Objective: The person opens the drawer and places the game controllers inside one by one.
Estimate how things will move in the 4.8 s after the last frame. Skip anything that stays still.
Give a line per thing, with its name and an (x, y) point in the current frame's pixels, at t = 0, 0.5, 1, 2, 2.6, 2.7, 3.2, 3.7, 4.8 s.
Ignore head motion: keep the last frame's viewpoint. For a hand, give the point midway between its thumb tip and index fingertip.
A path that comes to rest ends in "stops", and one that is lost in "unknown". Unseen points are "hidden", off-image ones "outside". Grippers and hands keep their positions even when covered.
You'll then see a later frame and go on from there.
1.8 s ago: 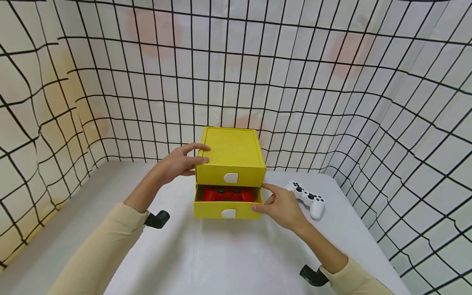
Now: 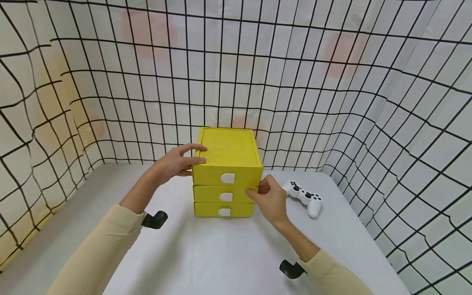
yellow drawer with white handle: (224, 211) (224, 211) (224, 211) (224, 211) (223, 210) (224, 210) (223, 213) (223, 221) (225, 237)
right hand: (255, 189) (255, 188) (258, 197) (234, 209) (232, 210) (232, 210) (232, 214) (233, 225) (235, 251)

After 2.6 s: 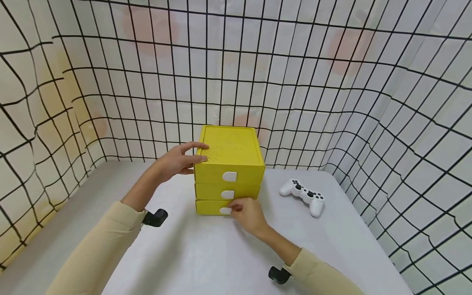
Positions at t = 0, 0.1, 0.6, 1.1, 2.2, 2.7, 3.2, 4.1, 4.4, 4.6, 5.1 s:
yellow drawer with white handle: (225, 208) (225, 208) (224, 211) (225, 219) (226, 235) stops
right hand: (233, 209) (233, 209) (233, 213) (234, 224) (236, 250) (248, 223) (280, 195) (315, 186) (316, 189) (315, 190) (312, 192)

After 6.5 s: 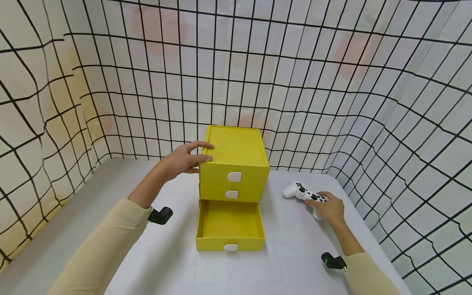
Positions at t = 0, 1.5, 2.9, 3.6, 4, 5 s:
white game controller: (308, 197) (294, 204) (249, 213) (233, 218) stops
right hand: (315, 197) (301, 204) (258, 212) (242, 218) stops

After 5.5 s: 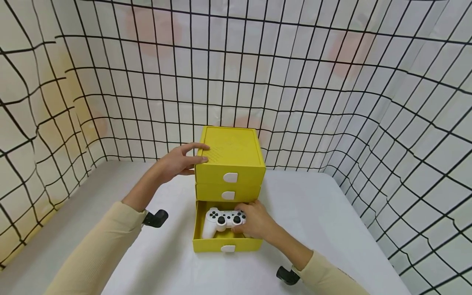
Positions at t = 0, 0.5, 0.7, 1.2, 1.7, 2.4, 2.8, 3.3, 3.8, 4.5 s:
yellow drawer with white handle: (227, 238) (227, 238) (227, 238) (227, 238) (227, 239) (226, 235) (226, 227) (225, 220) stops
white game controller: (227, 220) (229, 221) (229, 221) (229, 221) (229, 221) (228, 217) (227, 210) (227, 207) stops
right hand: (238, 221) (241, 219) (247, 219) (255, 230) (259, 238) (258, 235) (256, 225) (254, 213) (256, 207) (254, 206)

